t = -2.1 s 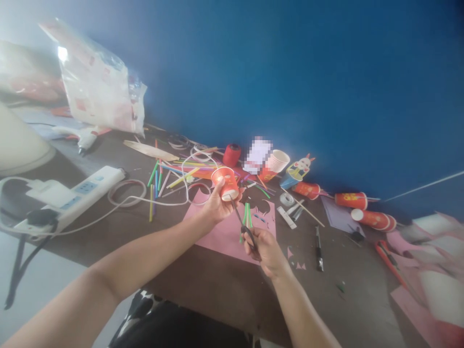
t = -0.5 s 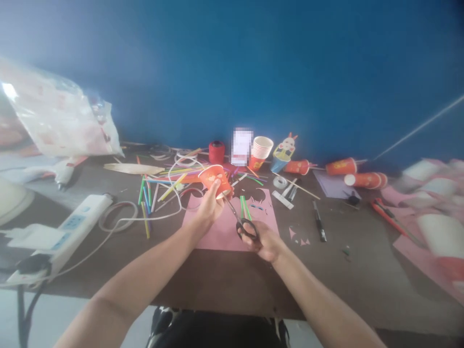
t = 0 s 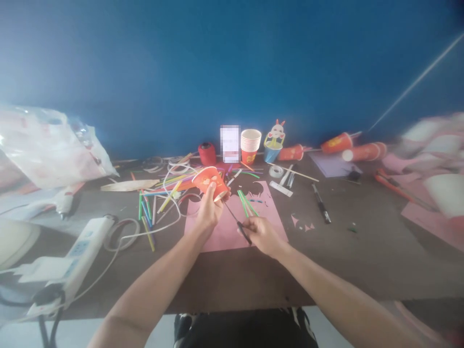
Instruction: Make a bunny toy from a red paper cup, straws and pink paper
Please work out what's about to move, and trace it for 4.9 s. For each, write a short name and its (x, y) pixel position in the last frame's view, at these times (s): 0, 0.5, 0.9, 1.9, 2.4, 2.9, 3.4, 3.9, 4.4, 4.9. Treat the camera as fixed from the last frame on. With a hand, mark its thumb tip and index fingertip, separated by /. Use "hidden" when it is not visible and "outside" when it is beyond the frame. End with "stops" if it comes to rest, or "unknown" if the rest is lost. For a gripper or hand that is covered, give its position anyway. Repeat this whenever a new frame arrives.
red paper cup: (211, 183) (211, 181) (211, 183) (225, 195) (232, 197) (239, 202) stops
black-handled scissors: (240, 225) (242, 217) (283, 198) (324, 198) stops
bunch of green and pink straws: (247, 204) (247, 204) (247, 204) (247, 204) (257, 216) (254, 183) (246, 194) stops
left hand: (213, 182)/(217, 178) (208, 180)/(215, 178) (201, 179)/(219, 181) (227, 197)/(228, 184) (241, 212)/(232, 183) (249, 223)/(240, 188) (251, 224)/(242, 190) (250, 223)/(243, 190) (250, 221)/(240, 188) (251, 218)/(239, 187)
right hand: (239, 229)/(245, 232) (241, 220)/(244, 227) (278, 198)/(278, 198) (249, 202)/(251, 197) (247, 197)/(249, 196) (256, 188)/(255, 183) (249, 197)/(245, 196) (250, 201)/(245, 200) (248, 197)/(253, 199) (246, 197)/(251, 198)

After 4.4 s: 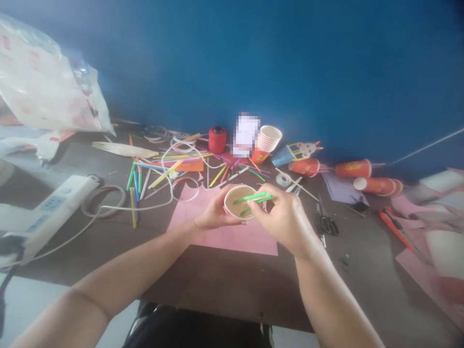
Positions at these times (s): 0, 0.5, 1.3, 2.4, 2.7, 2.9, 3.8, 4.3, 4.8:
bunch of green and pink straws: (253, 199) (252, 200) (253, 207) (255, 203) (255, 204) (255, 204) (266, 209) (258, 202) (250, 209)
left hand: (246, 227)/(246, 189) (248, 224)/(245, 188) (248, 227)/(245, 189) (247, 218)/(244, 189) (247, 217)/(243, 189) (248, 218)/(244, 190) (243, 216)/(241, 187) (246, 216)/(242, 188) (249, 221)/(249, 194)
right hand: (253, 202)/(258, 207) (250, 201)/(256, 204) (252, 209)/(250, 209) (249, 204)/(250, 205) (249, 203)/(250, 205) (248, 203)/(249, 205) (244, 204)/(240, 195) (267, 197)/(261, 200) (251, 207)/(246, 210)

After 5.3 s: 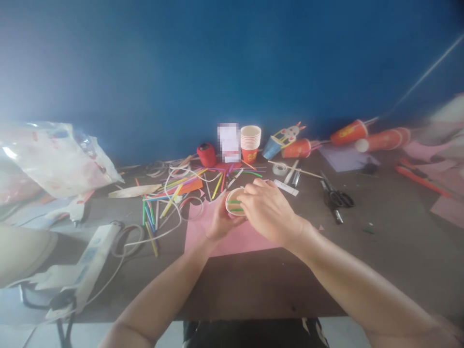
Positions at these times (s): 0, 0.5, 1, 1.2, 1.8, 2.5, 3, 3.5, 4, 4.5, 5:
red paper cup: (235, 203) (234, 204) (234, 204) (234, 205) (235, 206) (240, 207) (244, 212) stops
left hand: (249, 218)/(239, 193) (248, 219)/(237, 194) (248, 219)/(239, 195) (248, 217)/(240, 194) (250, 219)/(241, 193) (251, 220)/(249, 199) (254, 225)/(251, 206) (255, 230)/(249, 200) stops
right hand: (246, 203)/(243, 206) (245, 204)/(243, 208) (242, 207)/(244, 213) (241, 206)/(241, 211) (241, 206)/(241, 212) (246, 206)/(245, 214) (247, 209)/(246, 217) (248, 215)/(249, 224) stops

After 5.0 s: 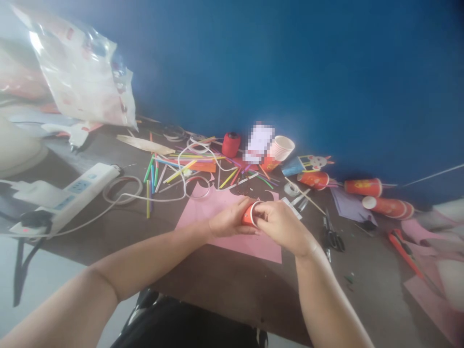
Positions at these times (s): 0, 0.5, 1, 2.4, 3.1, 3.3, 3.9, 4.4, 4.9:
red paper cup: (251, 215) (251, 213) (251, 212) (247, 197) (251, 208) (252, 212) (258, 215) (260, 219) (260, 220)
bunch of green and pink straws: hidden hidden hidden (261, 198) (262, 206) (263, 214) (278, 223) (285, 237) (285, 236)
left hand: (260, 237)/(262, 207) (260, 237)/(262, 205) (260, 235)/(262, 203) (251, 212)/(248, 183) (255, 228)/(256, 193) (256, 232)/(258, 193) (255, 231)/(261, 207) (257, 235)/(266, 208) (255, 235)/(265, 207)
right hand: (259, 218)/(261, 227) (258, 217)/(256, 224) (260, 216)/(257, 223) (263, 202)/(264, 194) (266, 207)/(257, 204) (267, 216)/(255, 210) (285, 224)/(271, 215) (280, 224)/(280, 227) (280, 223)/(277, 220)

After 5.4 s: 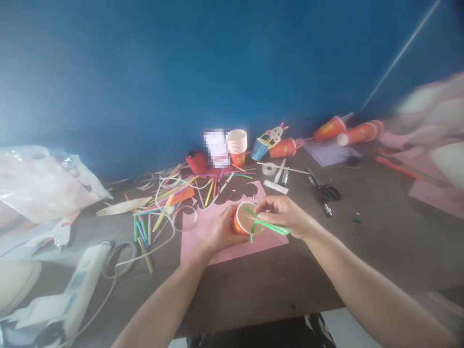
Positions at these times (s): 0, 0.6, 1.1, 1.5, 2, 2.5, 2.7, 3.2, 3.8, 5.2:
red paper cup: (246, 219) (245, 223) (247, 221) (245, 220) (245, 221) (245, 225) (245, 225) (245, 227) (240, 230) (243, 233)
bunch of green and pink straws: (268, 225) (278, 235) (277, 242) (273, 242) (269, 246) (271, 247) (273, 247) (275, 246) (276, 246) (279, 244)
left hand: (250, 238)/(245, 206) (253, 237)/(249, 208) (255, 236)/(250, 208) (252, 236)/(247, 207) (241, 217)/(242, 210) (244, 221)/(244, 217) (245, 221)/(245, 217) (247, 221)/(248, 218) (240, 220)/(244, 215) (244, 222)/(252, 214)
right hand: (258, 216)/(256, 213) (255, 218)/(250, 214) (259, 217)/(256, 222) (254, 213)/(253, 217) (249, 216)/(244, 220) (249, 218)/(249, 226) (249, 218)/(247, 226) (249, 218)/(249, 225) (247, 222)/(241, 222) (245, 223)/(242, 225)

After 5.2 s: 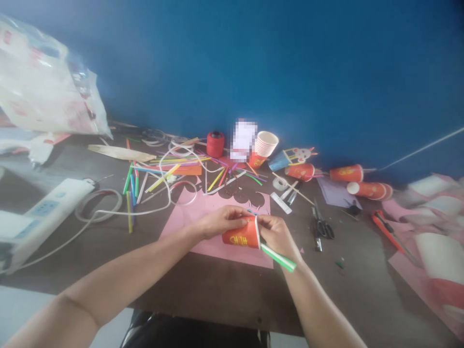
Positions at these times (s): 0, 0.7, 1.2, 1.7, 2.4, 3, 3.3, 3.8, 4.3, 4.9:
red paper cup: (243, 232) (246, 226) (247, 226) (247, 227) (248, 227) (249, 227) (252, 240) (252, 243) (251, 245) (249, 246)
bunch of green and pink straws: (278, 258) (279, 255) (278, 255) (278, 254) (281, 256) (282, 253) (278, 275) (278, 275) (277, 284) (273, 284)
left hand: (250, 223)/(258, 218) (253, 231)/(255, 214) (249, 219)/(250, 217) (251, 221)/(252, 221) (251, 220)/(252, 220) (255, 243)/(254, 215) (254, 254)/(255, 228) (255, 257)/(256, 232) (250, 259)/(254, 236) (249, 258)/(253, 235)
right hand: (250, 224)/(244, 224) (255, 225)/(247, 221) (253, 224)/(247, 218) (253, 222)/(247, 217) (254, 223)/(249, 220) (259, 218)/(253, 223) (259, 224)/(257, 226) (258, 222)/(263, 231) (261, 233)/(259, 236) (258, 231)/(263, 234)

